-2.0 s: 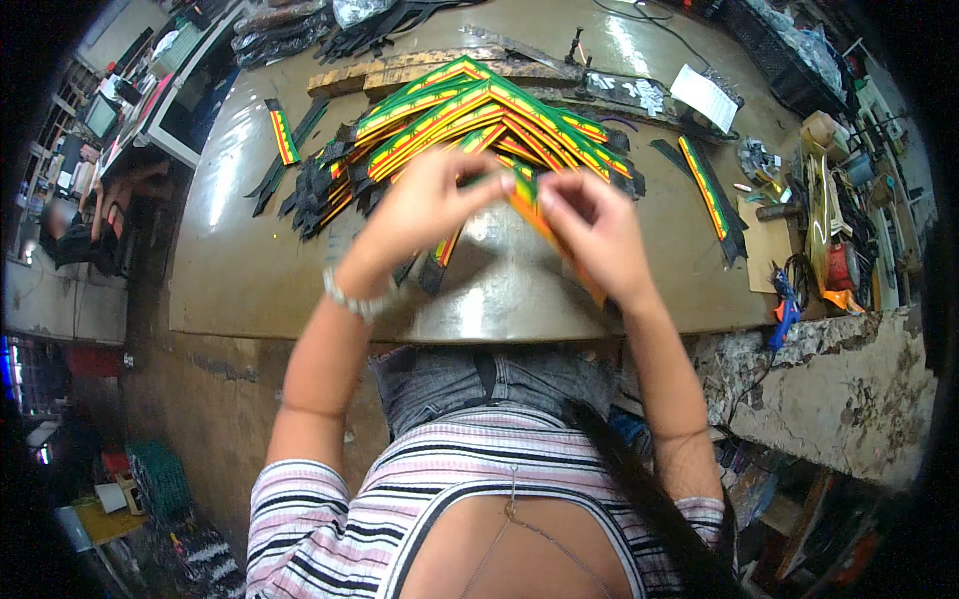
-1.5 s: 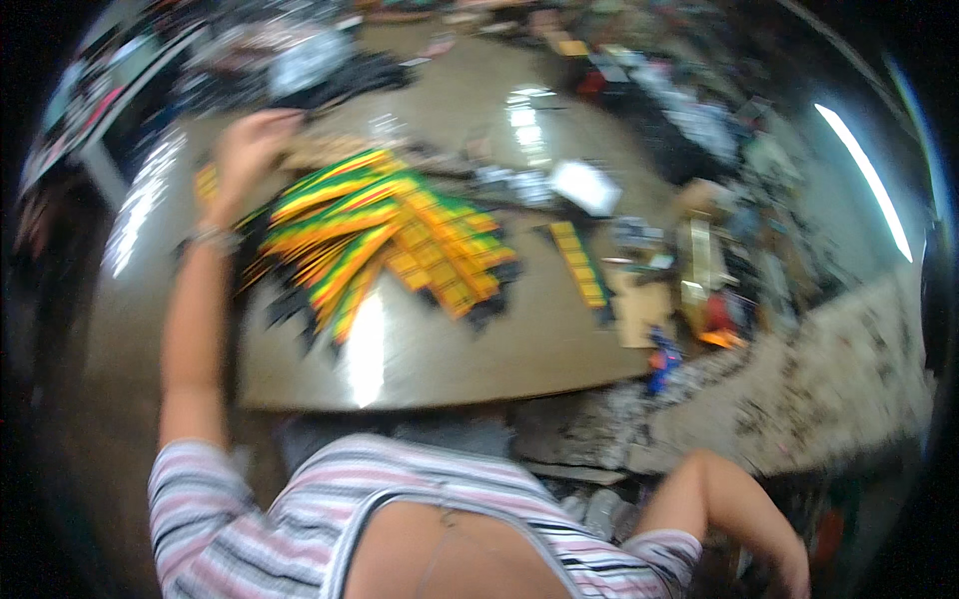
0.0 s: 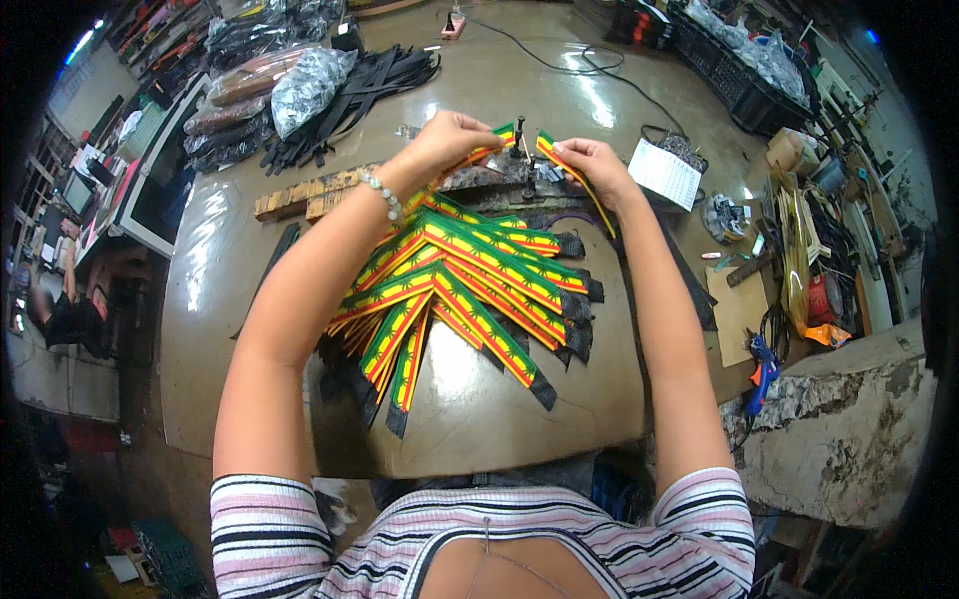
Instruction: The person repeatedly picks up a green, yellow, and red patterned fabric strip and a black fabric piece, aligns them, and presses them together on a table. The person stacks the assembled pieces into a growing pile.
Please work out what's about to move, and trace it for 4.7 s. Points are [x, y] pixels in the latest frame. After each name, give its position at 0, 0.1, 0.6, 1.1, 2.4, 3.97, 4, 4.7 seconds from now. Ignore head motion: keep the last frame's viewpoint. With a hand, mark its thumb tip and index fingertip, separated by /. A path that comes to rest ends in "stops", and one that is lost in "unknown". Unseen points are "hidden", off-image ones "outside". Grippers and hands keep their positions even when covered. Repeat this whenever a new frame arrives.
green, yellow and red strip: [447, 175] [448, 185] [457, 193] [457, 192] [407, 424] [392, 446] [393, 448] [358, 339]
green, yellow and red strip: [592, 195] [589, 200] [591, 208] [590, 210] [529, 406] [549, 420] [550, 419] [512, 382]
left hand: [501, 145]/[493, 149] [502, 142]/[501, 149] [509, 160]/[506, 160] [509, 162]/[506, 162] [444, 400]/[442, 376] [452, 405]/[447, 389] [452, 405]/[447, 389] [477, 389]/[461, 376]
right hand: [551, 147]/[547, 154] [544, 152]/[541, 159] [536, 152]/[539, 167] [538, 151]/[540, 164] [498, 395]/[502, 371] [488, 413]/[463, 382] [489, 412]/[462, 383] [529, 391]/[523, 344]

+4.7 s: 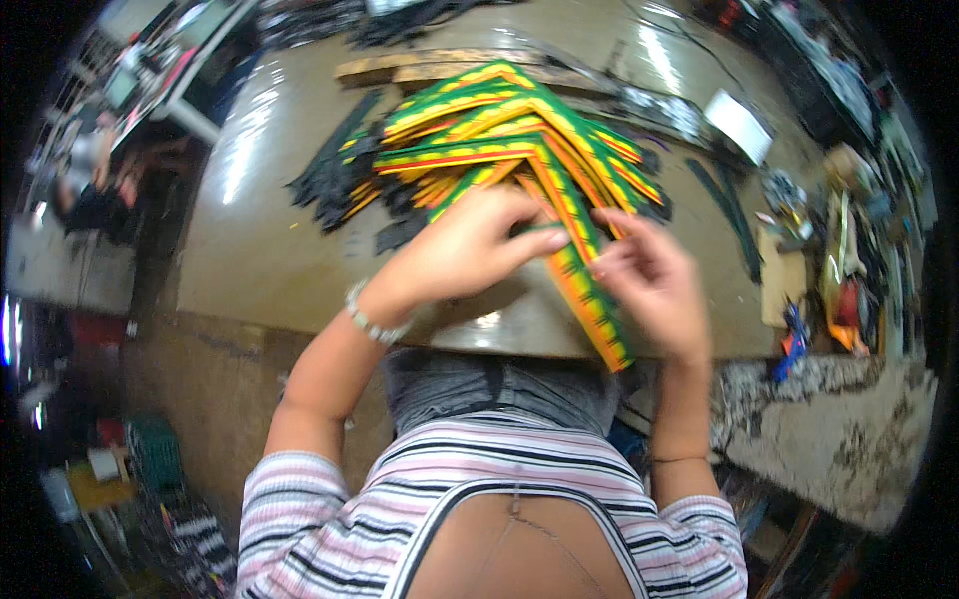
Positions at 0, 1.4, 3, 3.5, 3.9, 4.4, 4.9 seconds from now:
green, yellow and red strip: [462, 154] [493, 123] stops
green, yellow and red strip: [577, 270] [580, 187] stops
green, yellow and red strip: hidden [667, 112] [655, 123] [647, 124] stops
left hand: [558, 247]/[539, 238] [327, 110]/[322, 102] [592, 62]/[588, 62] [597, 75]/[593, 78] stops
right hand: [602, 269]/[602, 223] [650, 74]/[647, 80] [637, 79]/[629, 87] [627, 80]/[625, 95] stops

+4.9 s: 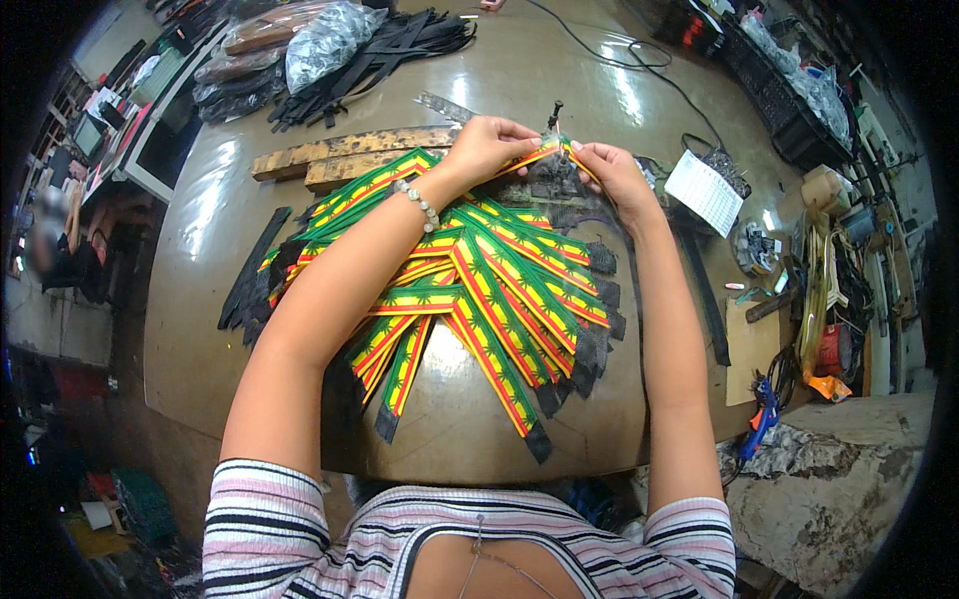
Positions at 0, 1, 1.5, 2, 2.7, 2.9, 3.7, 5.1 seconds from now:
green, yellow and red strip: [498, 172] [393, 440] [395, 444] [395, 447] [398, 435] [396, 433] [362, 287] [362, 287]
green, yellow and red strip: [599, 184] [525, 450] [527, 453] [537, 462] [530, 453] [512, 465] [497, 331] [497, 331]
left hand: [539, 146]/[535, 145] [446, 433]/[444, 414] [448, 432]/[448, 415] [449, 435]/[450, 420] [439, 423]/[441, 415] [446, 436]/[435, 423] [274, 233]/[266, 218] [532, 119]/[521, 123]
right hand: [572, 146]/[570, 165] [484, 423]/[486, 402] [477, 427]/[477, 410] [479, 437]/[457, 408] [504, 438]/[501, 407] [495, 435]/[488, 406] [693, 253]/[701, 259] [585, 126]/[582, 138]

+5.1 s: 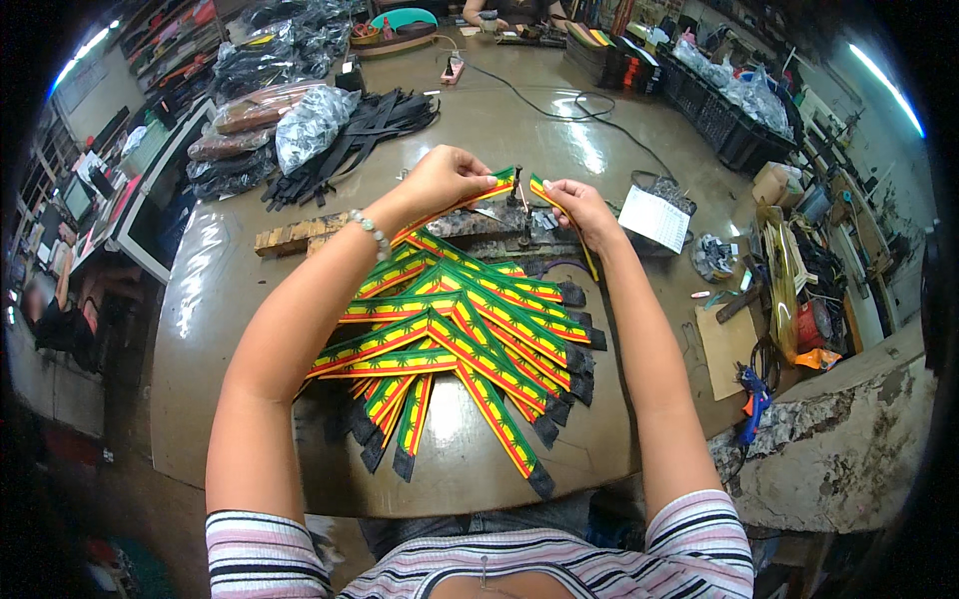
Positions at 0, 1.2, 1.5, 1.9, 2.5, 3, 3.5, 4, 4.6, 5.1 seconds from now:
pile of green, yellow and red V-shaped straps: [442, 322] [442, 322] [442, 322] [442, 322] [442, 322] [442, 322] [442, 322] [442, 322] [416, 296] [416, 297]
green, yellow and red strip: [447, 210] [465, 236] [466, 236] [438, 323] [392, 484] [389, 489] [394, 485] [381, 442] [390, 394] hidden
green, yellow and red strip: [580, 237] [577, 246] [577, 247] [616, 206] [516, 472] [528, 482] [516, 474] [499, 443] [517, 398] hidden
left hand: [495, 183]/[487, 188] [506, 205]/[508, 196] [504, 205]/[504, 198] [429, 128]/[434, 101] [443, 461]/[439, 443] [445, 462]/[441, 445] [447, 473]/[441, 444] [433, 438]/[428, 405] [405, 347]/[403, 255] [420, 341]/[434, 282]
right hand: [541, 182]/[540, 193] [535, 199]/[537, 213] [535, 202]/[538, 216] [589, 179]/[588, 159] [474, 449]/[477, 431] [475, 462]/[463, 436] [474, 463]/[472, 425] [468, 441]/[487, 387] [469, 335]/[458, 271] [425, 231]/[437, 219]

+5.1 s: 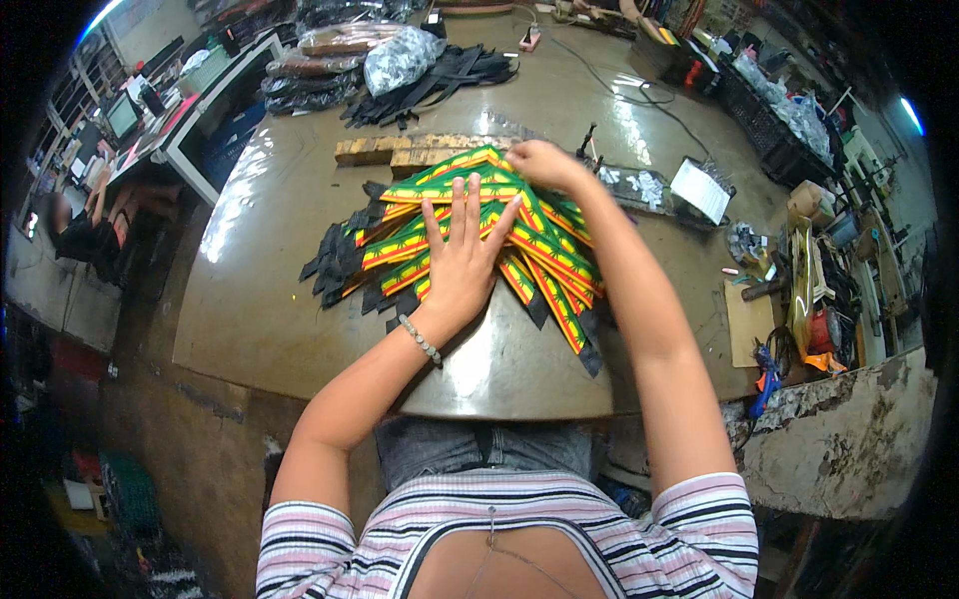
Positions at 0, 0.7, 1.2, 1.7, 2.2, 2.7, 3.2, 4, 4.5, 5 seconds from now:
pile of green, yellow and red V-shaped straps: [482, 222] [488, 227] [482, 237] [481, 244] [474, 246] [474, 246] [474, 246] [489, 251] [490, 253] [532, 353]
thin yellow string: hidden hidden hidden hidden hidden [420, 416] [561, 392] [534, 198] [524, 219] [581, 369]
left hand: [485, 255]/[515, 197] [489, 258]/[501, 188] [486, 274]/[493, 197] [449, 319]/[429, 232] [332, 384]/[361, 364] [388, 439]/[374, 424] [425, 423]/[399, 420] [475, 278]/[520, 215] [480, 276]/[531, 249] [515, 387]/[568, 419]
right hand: [502, 163]/[511, 158] [507, 180]/[522, 182] [508, 203]/[507, 203] [465, 474]/[424, 442] outside [419, 421]/[419, 430] [696, 384]/[691, 391] [554, 194]/[551, 203] [520, 232]/[510, 241] [589, 373]/[576, 377]

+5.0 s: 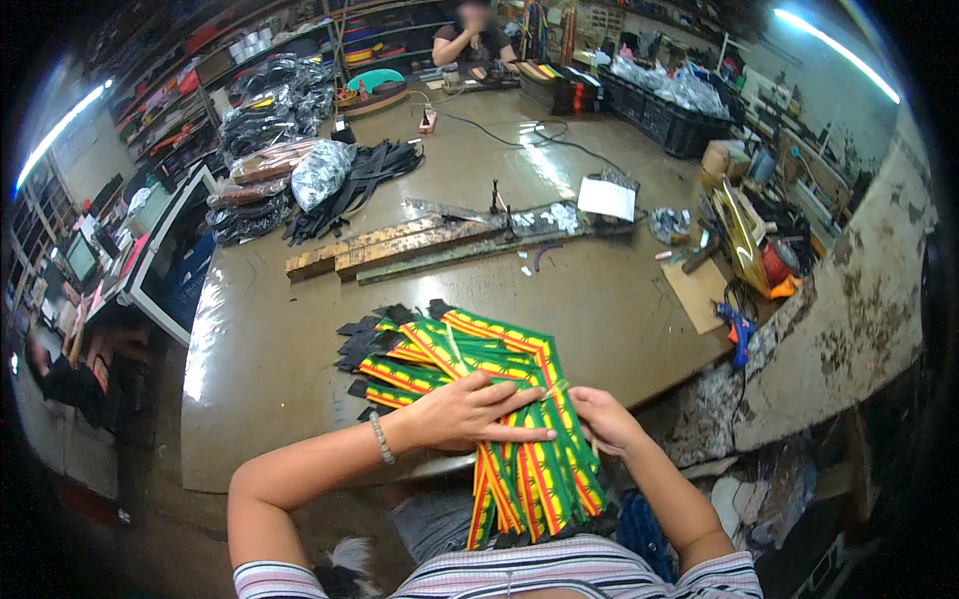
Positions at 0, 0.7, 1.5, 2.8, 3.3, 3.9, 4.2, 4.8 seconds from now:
pile of green, yellow and red V-shaped straps: [502, 392] [513, 378] [506, 342] [504, 331] stops
thin yellow string: [551, 391] [465, 334] [527, 395] [500, 312] [508, 298] [517, 327] [516, 329] [508, 304]
left hand: [495, 425]/[552, 434] [505, 428]/[577, 390] [516, 386]/[562, 294] [506, 335]/[496, 323] [521, 321]/[519, 320] [506, 339]/[502, 336] [490, 365]/[488, 362] [518, 331]/[509, 323]
right hand: [563, 394]/[553, 402] [512, 466]/[508, 463] [516, 418]/[542, 420] [496, 306]/[498, 304] [510, 269]/[521, 250] [537, 282]/[547, 300] [546, 258]/[557, 282] [506, 253]/[502, 278]

